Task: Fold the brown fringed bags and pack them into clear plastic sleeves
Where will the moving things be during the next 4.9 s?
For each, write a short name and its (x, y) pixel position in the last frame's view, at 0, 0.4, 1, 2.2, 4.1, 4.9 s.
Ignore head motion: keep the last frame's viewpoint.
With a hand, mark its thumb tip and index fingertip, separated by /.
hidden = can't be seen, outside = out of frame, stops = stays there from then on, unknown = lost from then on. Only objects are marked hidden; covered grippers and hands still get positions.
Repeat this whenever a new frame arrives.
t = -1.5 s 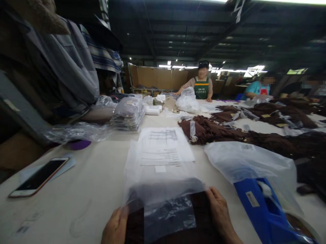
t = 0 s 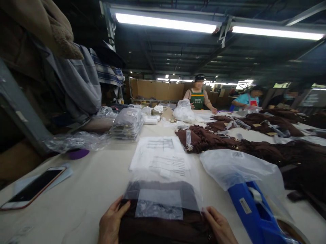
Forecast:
brown fringed bag: (162, 211) (164, 209) (168, 206) (165, 208) (156, 189) (155, 181)
clear plastic sleeve: (163, 183) (164, 183) (167, 182) (166, 183) (157, 171) (161, 170)

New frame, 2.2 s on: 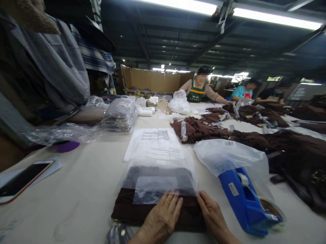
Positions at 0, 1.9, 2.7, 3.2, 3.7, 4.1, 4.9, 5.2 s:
brown fringed bag: (158, 197) (150, 179) (149, 172) (149, 171) (150, 172) (151, 173) (150, 169) (153, 168)
clear plastic sleeve: (159, 174) (149, 163) (154, 161) (152, 163) (151, 165) (151, 166) (150, 163) (152, 163)
right hand: (195, 196)/(195, 203) (173, 181)/(166, 172) (192, 186)/(191, 191) (148, 188)/(140, 181) (119, 179)/(119, 186) (115, 181)/(113, 187) (127, 188)/(120, 189) (149, 190)/(139, 183)

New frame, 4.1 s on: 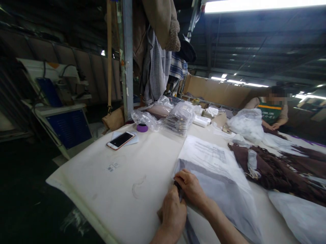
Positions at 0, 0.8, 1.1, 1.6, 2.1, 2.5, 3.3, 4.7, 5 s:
brown fringed bag: (214, 193) (216, 189) (217, 190) (215, 189) (214, 191) (215, 191) (219, 192) (212, 179) (217, 181)
clear plastic sleeve: (216, 186) (218, 183) (220, 184) (217, 186) (216, 185) (218, 186) (220, 189) (212, 179) (214, 187)
left hand: (178, 198)/(179, 187) (187, 184)/(187, 189) (188, 187)/(191, 189) (174, 174)/(179, 176) (177, 169)/(177, 176) (178, 169)/(177, 175) (175, 174)/(173, 176) (172, 181)/(174, 185) (188, 204)/(190, 208)
right hand: (176, 177)/(174, 182) (190, 193)/(182, 189) (204, 209)/(196, 194) (204, 201)/(197, 199) (180, 204)/(172, 193) (184, 200)/(174, 189) (194, 190)/(188, 183) (186, 188)/(183, 179) (229, 234)/(220, 219)

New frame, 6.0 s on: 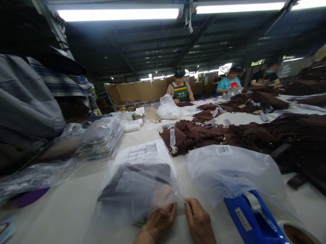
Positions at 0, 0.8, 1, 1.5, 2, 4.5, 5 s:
brown fringed bag: (138, 190) (136, 191) (136, 190) (138, 182) (139, 183) hidden (125, 209)
clear plastic sleeve: (137, 200) (135, 201) (133, 202) (137, 195) (141, 195) outside outside
left hand: (171, 205)/(174, 208) (128, 223)/(138, 204) (132, 212)/(141, 201) (143, 193)/(152, 184) (143, 197)/(152, 183) outside outside/(114, 239)
right hand: (186, 204)/(182, 206) (176, 216)/(177, 207) (176, 218)/(175, 211) (178, 224)/(179, 224) (188, 222)/(190, 220) unknown

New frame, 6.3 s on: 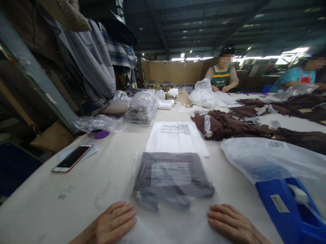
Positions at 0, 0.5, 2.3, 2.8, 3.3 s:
brown fringed bag: (172, 178) (173, 190) (171, 185) stops
clear plastic sleeve: (172, 197) (173, 196) (171, 189) stops
left hand: (117, 229)/(134, 220) (132, 190)/(134, 194) unknown
right hand: (230, 235)/(212, 222) (214, 203)/(214, 218) outside outside (230, 228)/(235, 242)

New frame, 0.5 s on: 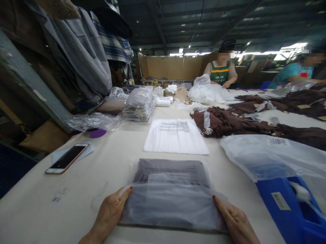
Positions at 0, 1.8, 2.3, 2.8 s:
clear plastic sleeve: (172, 195) (170, 188) stops
right hand: (213, 201)/(214, 216) outside outside (231, 229)/(236, 243)

